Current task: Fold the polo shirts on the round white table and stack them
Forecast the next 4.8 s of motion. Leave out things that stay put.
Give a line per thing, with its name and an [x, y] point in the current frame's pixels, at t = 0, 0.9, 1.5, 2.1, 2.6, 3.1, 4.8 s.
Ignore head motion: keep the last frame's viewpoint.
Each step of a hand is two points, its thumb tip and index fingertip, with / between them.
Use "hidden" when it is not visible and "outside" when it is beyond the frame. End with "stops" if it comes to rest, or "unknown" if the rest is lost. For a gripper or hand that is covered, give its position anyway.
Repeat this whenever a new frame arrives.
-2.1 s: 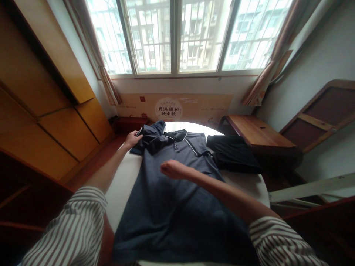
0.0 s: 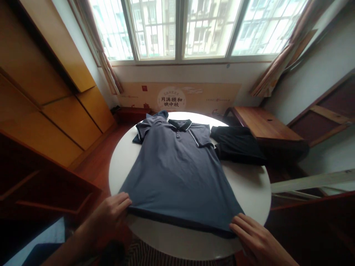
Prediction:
left hand: [124, 206]/[131, 210] [146, 128]/[141, 129] [151, 115]/[151, 112] [159, 122]/[156, 121] [158, 130]/[158, 127] [137, 217]/[146, 214] [111, 202]/[107, 204]
right hand: [241, 234]/[226, 235] [146, 238]/[144, 227] [190, 252]/[170, 236] [199, 226]/[186, 204] [202, 255]/[187, 218] [209, 246]/[195, 235] [225, 247]/[217, 228]

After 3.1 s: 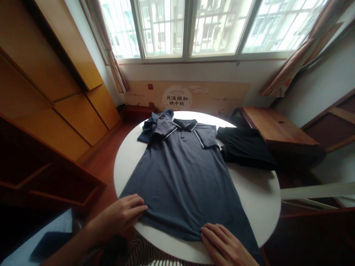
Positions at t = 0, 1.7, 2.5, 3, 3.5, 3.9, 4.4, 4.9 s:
slate gray polo shirt with white trim: [182, 174] [180, 176] [179, 171] [180, 170] [196, 179] [202, 183] stops
left hand: [141, 216]/[150, 212] [116, 199]/[112, 201] [163, 122]/[161, 121] [165, 120]/[162, 117] [184, 107]/[183, 105] [207, 116]/[208, 114] [209, 118]/[206, 118] [193, 128]/[189, 127]
right hand: [213, 251]/[198, 238] [230, 253]/[221, 233] unknown

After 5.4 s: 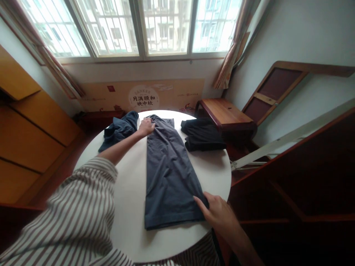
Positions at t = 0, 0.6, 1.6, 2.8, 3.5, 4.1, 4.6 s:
slate gray polo shirt with white trim: [169, 166] [165, 168] [164, 164] [164, 164] [164, 164] [160, 170] [158, 175]
left hand: [156, 127]/[153, 126] [144, 226]/[151, 222] [165, 137]/[164, 132] [170, 131]/[167, 126] [150, 202]/[155, 194] [143, 215]/[154, 216] [145, 231]/[149, 223]
right hand: [198, 197]/[202, 202] [205, 202]/[211, 215] [142, 189]/[140, 170] [156, 212]/[146, 195] [201, 230]/[191, 211] [205, 211]/[192, 210] [201, 213]/[195, 209]

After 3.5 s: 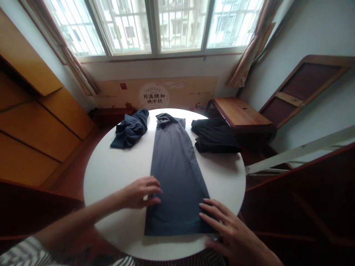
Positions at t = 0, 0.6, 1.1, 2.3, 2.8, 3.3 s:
slate gray polo shirt with white trim: [174, 166] [171, 170] [169, 175] [168, 180] [172, 156] [173, 153]
left hand: [158, 200]/[163, 192] [151, 212]/[161, 214] [152, 228]/[156, 221] [145, 175]/[149, 175] [156, 136]/[156, 139] [156, 130]/[156, 132]
right hand: [209, 235]/[199, 214] [215, 217]/[200, 213] [211, 218]/[204, 213] [206, 179]/[200, 176] [187, 136]/[184, 134] [188, 130]/[186, 127]

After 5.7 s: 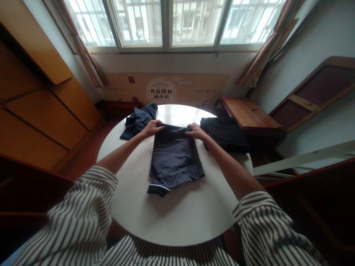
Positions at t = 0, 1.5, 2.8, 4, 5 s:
slate gray polo shirt with white trim: [175, 157] [177, 171] [175, 157] [222, 133] [223, 130]
right hand: [182, 133]/[185, 129] [189, 161]/[189, 154] [186, 173]/[188, 152] [228, 129]/[228, 123] [214, 118]/[216, 117]

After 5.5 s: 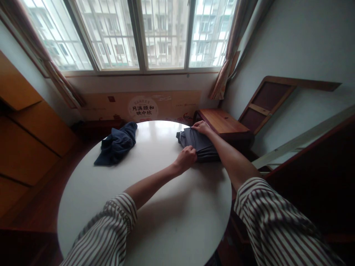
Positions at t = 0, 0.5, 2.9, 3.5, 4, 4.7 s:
crumpled navy polo shirt: [116, 144] [116, 144] [116, 144] [116, 144] [130, 154] [149, 168]
left hand: [195, 154]/[196, 156] [210, 155]/[207, 155] [214, 160]/[214, 158] [182, 174]/[189, 169] unknown

